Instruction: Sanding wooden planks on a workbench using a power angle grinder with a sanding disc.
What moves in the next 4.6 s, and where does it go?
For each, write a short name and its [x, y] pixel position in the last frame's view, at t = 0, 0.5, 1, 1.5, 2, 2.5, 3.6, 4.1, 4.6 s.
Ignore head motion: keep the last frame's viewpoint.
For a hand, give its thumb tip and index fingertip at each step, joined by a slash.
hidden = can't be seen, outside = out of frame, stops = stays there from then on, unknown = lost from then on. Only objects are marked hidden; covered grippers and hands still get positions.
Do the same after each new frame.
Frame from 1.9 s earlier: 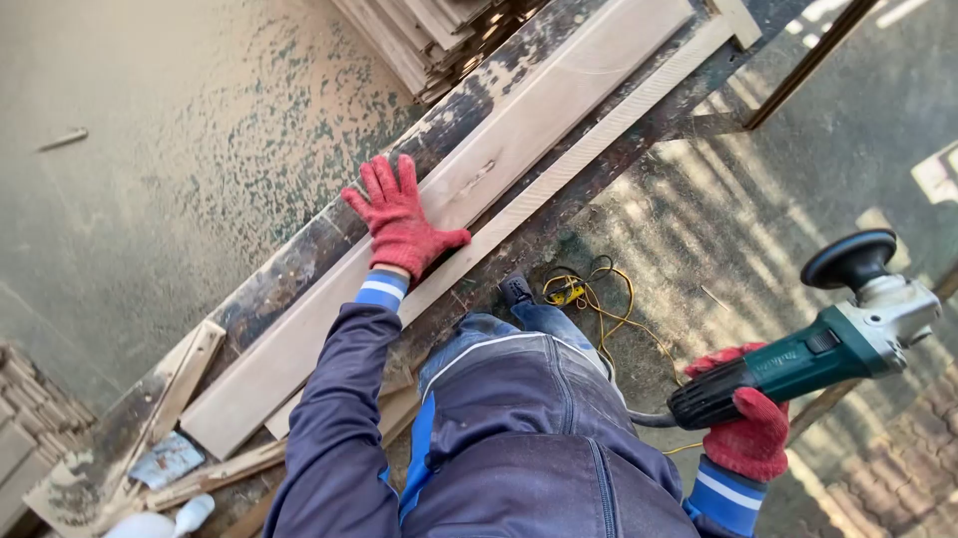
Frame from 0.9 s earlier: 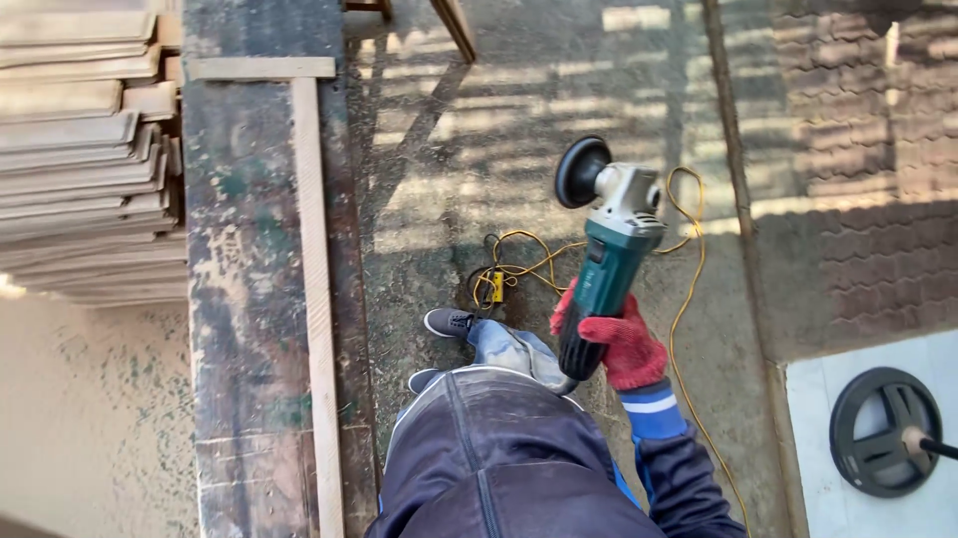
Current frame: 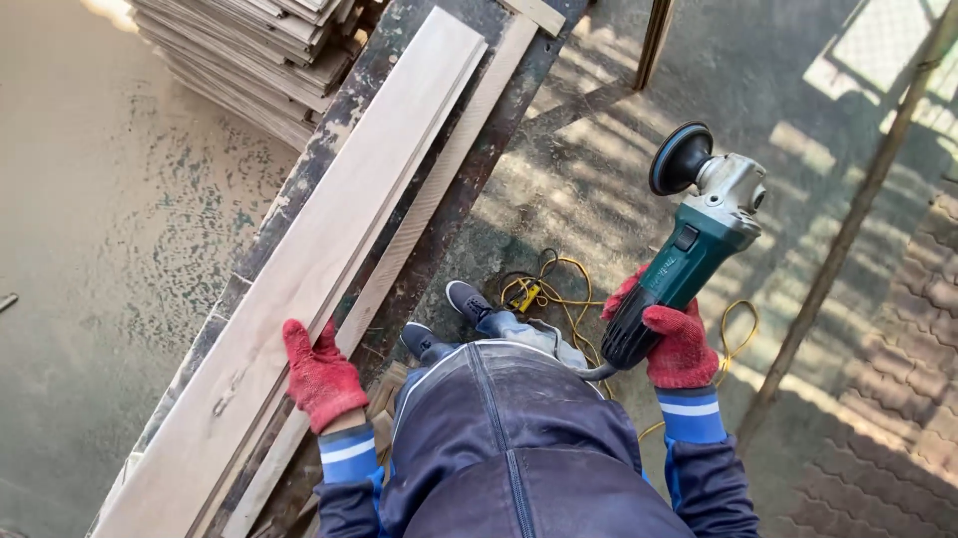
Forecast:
teal angle grinder with sanding disc: [692, 247] [736, 239] [628, 279] [695, 200] [674, 227] [371, 324] [301, 429] [290, 424] [276, 459]
long pale grooved plank with a knot: [284, 299] [374, 270] [332, 268] [354, 256] [347, 272] [287, 326] stops
left hand: [320, 325]/[298, 322] [393, 270]/[372, 265] [341, 269]/[350, 259] [334, 285]/[285, 276] [337, 289]/[293, 284] [389, 410]/[390, 334] [328, 422]/[332, 392] [315, 417]/[321, 389] [293, 456]/[297, 436]
right hand: [646, 318]/[640, 269] [709, 306]/[682, 265] [657, 278]/[619, 240] [658, 291]/[641, 238] [658, 296]/[641, 253] [449, 349]/[425, 326] [353, 493]/[351, 459] [339, 491]/[339, 457] [332, 505]/[330, 472]

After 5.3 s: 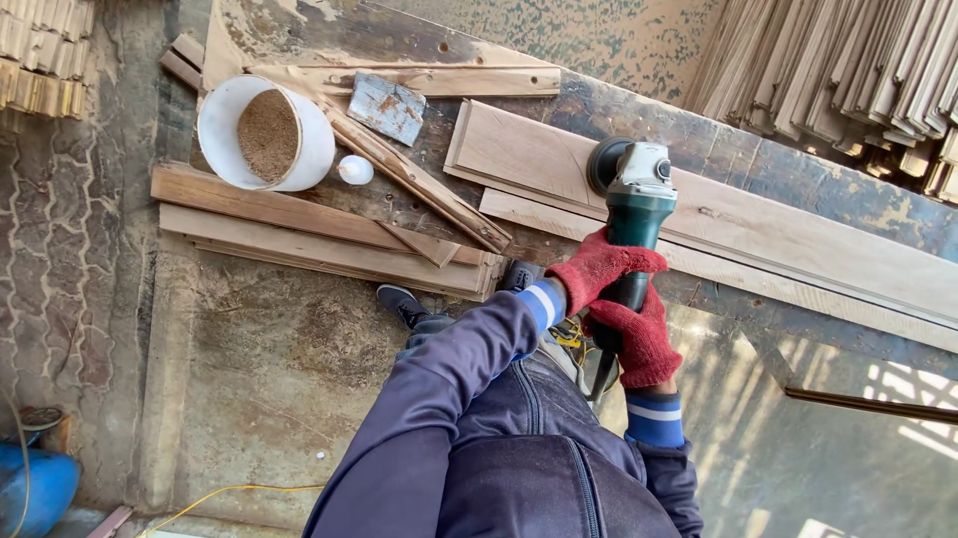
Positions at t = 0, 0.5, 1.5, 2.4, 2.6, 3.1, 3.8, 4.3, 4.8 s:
teal angle grinder with sanding disc: [633, 224] [624, 223] [693, 256] [529, 176] [522, 175] [568, 200] [577, 200] [518, 184] [656, 238]
left hand: [657, 258]/[639, 240] [651, 261]/[634, 237] [711, 302]/[692, 273] [564, 207]/[549, 190] [561, 204]/[546, 190] [600, 231]/[585, 212] [603, 234]/[587, 216] [556, 209]/[542, 195] [670, 273]/[656, 248]
right hand: [585, 304]/[610, 289] [586, 304]/[610, 287] [629, 318]/[653, 312] [502, 262]/[527, 243] [505, 266]/[530, 243] [538, 291]/[565, 269] [542, 290]/[568, 272] [502, 280]/[528, 247] [600, 310]/[626, 298]

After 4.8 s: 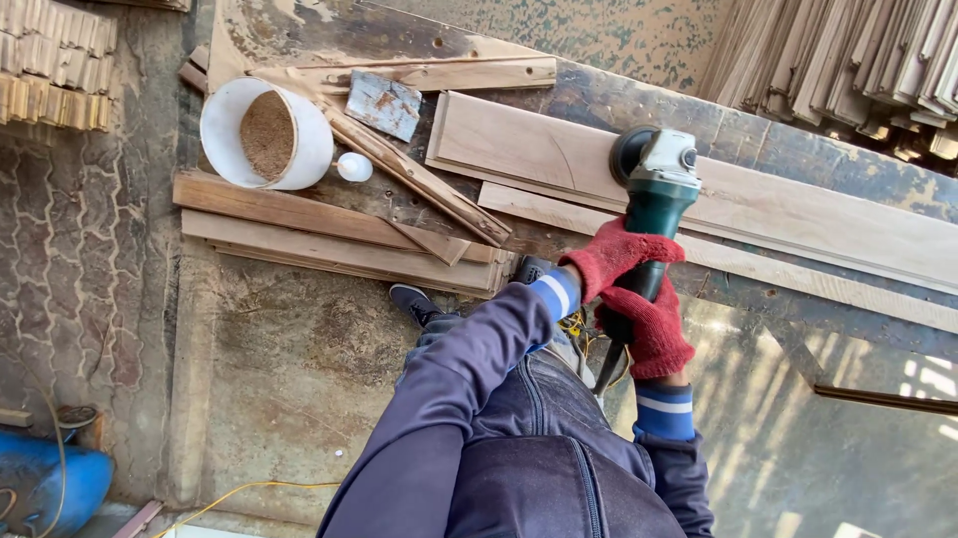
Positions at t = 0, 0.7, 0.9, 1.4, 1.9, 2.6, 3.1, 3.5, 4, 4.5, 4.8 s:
teal angle grinder with sanding disc: [653, 214] [696, 238] [678, 235] [561, 208] [602, 221] [621, 220] [636, 222] [640, 229] [513, 202] [534, 202] [580, 205]
left hand: [669, 250]/[655, 226] [709, 277]/[692, 251] [697, 276]/[679, 251] [611, 238]/[591, 222] [633, 257]/[614, 238] [642, 253]/[631, 236] [660, 261]/[644, 238] [665, 266]/[648, 240] [545, 233]/[531, 214] [575, 233]/[562, 216] [613, 241]/[598, 219]
right hand: [596, 288]/[624, 276] [632, 307]/[656, 299] [624, 306]/[648, 297] [540, 298]/[566, 277] [570, 303]/[597, 286] [583, 302]/[609, 287] [594, 303]/[619, 291] [591, 305]/[614, 295] [492, 293]/[516, 271] [510, 294]/[536, 274] [540, 290]/[567, 276]

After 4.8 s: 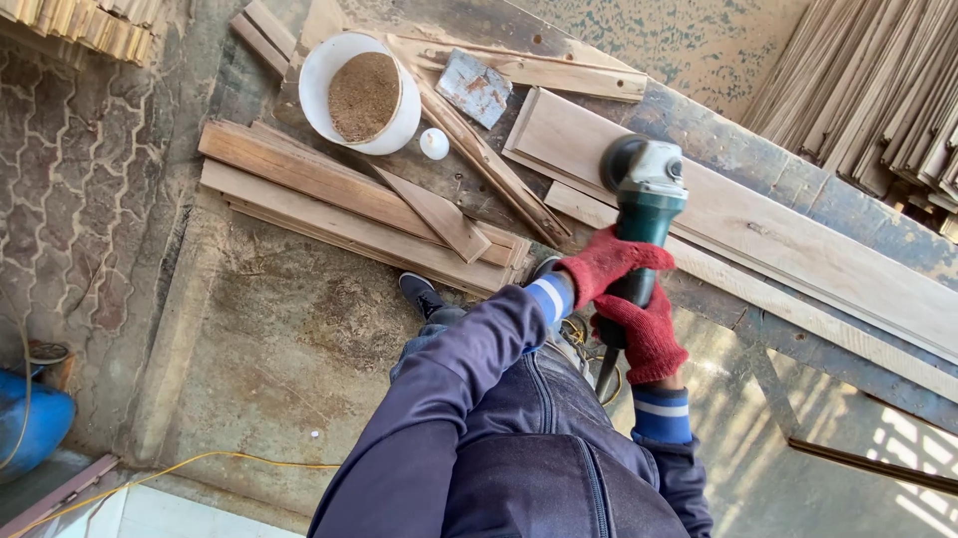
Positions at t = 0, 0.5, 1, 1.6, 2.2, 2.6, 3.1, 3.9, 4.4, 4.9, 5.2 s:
teal angle grinder with sanding disc: [644, 221] [576, 187] [656, 218] [577, 169] [591, 163] [701, 245] [590, 174] [565, 162] [719, 273] [641, 239] [671, 255]
left hand: [669, 262]/[651, 239] [612, 226]/[601, 208] [676, 257]/[661, 238] [575, 174]/[593, 195] [618, 192]/[602, 182] [715, 289]/[697, 264] [600, 214]/[610, 199] [590, 194]/[577, 185] [726, 311]/[710, 286] [658, 270]/[651, 261] [688, 295]/[670, 270]
right hand: [592, 296]/[617, 288] [557, 277]/[579, 258] [605, 294]/[629, 284] [556, 261]/[575, 243] [563, 250]/[584, 234] [631, 307]/[654, 304] [559, 258]/[583, 246] [544, 251]/[568, 225] [650, 326]/[672, 323] [600, 313]/[625, 298] [616, 320]/[639, 313]

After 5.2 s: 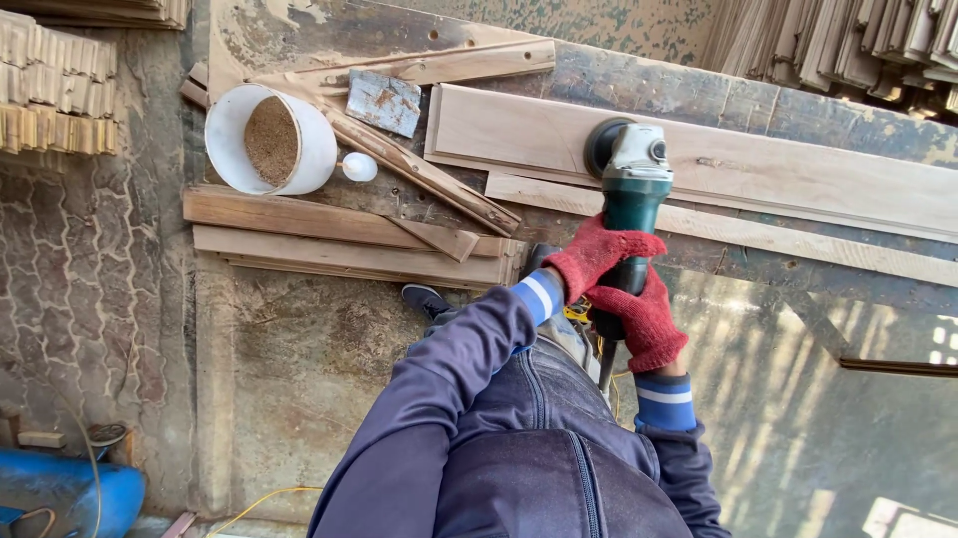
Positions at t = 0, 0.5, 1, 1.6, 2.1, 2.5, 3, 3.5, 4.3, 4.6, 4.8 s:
teal angle grinder with sanding disc: [630, 209] [558, 208] [674, 220] [770, 230] [698, 199] [728, 243] [636, 229] [684, 235] [798, 248] [717, 233] [694, 230]
left hand: [656, 247]/[638, 222] [590, 230]/[585, 222] [696, 256]/[678, 233] [795, 253]/[768, 232] [737, 215]/[708, 204] [767, 255]/[735, 238] [681, 236]/[659, 233] [731, 254]/[715, 252] [839, 268]/[801, 250] [768, 253]/[731, 236] [748, 252]/[720, 234]
right hand: [589, 291]/[614, 276] [537, 301]/[560, 277] [627, 298]/[651, 281] [717, 306]/[738, 295] [677, 293]/[695, 270] [714, 334]/[730, 308] [651, 320]/[661, 284] [691, 330]/[699, 294] [757, 333]/[771, 317] [708, 329]/[718, 297] [693, 325]/[700, 287]

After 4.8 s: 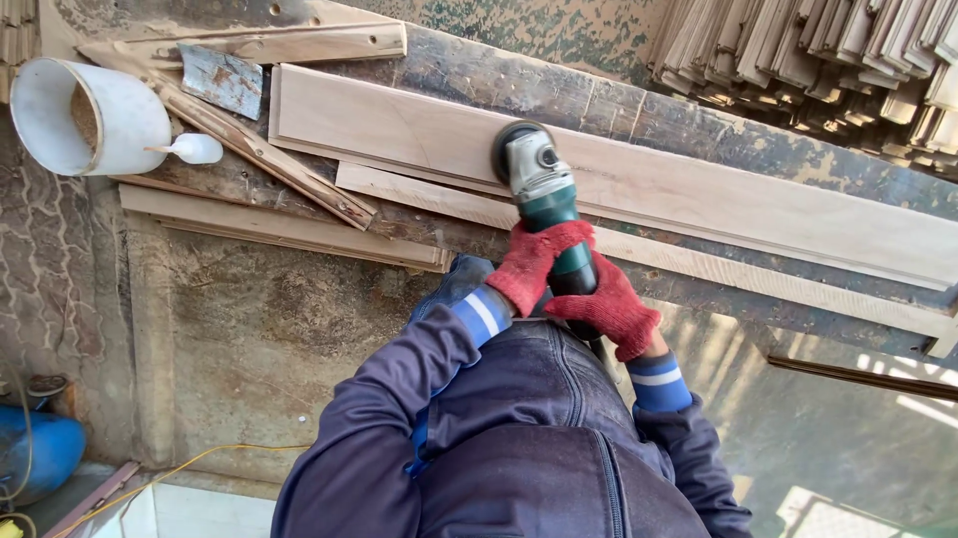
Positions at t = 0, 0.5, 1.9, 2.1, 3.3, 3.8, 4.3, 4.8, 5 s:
teal angle grinder with sanding disc: [551, 209] [566, 222] [655, 247] [602, 222] [688, 248] [585, 205] [694, 227] [588, 203] [589, 195]
left hand: [599, 234]/[585, 214] [612, 234]/[591, 224] [686, 273]/[664, 246] [639, 246]/[618, 229] [720, 278]/[698, 248] [635, 226]/[614, 222] [731, 258]/[705, 232] [638, 226]/[612, 213] [633, 218]/[616, 209]
right hand: [540, 311]/[563, 271] [548, 321]/[570, 283] [608, 332]/[631, 321] [579, 318]/[600, 297] [624, 324]/[647, 314] [560, 303]/[587, 271] [630, 307]/[654, 299] [562, 301]/[584, 269] [564, 290]/[589, 263]

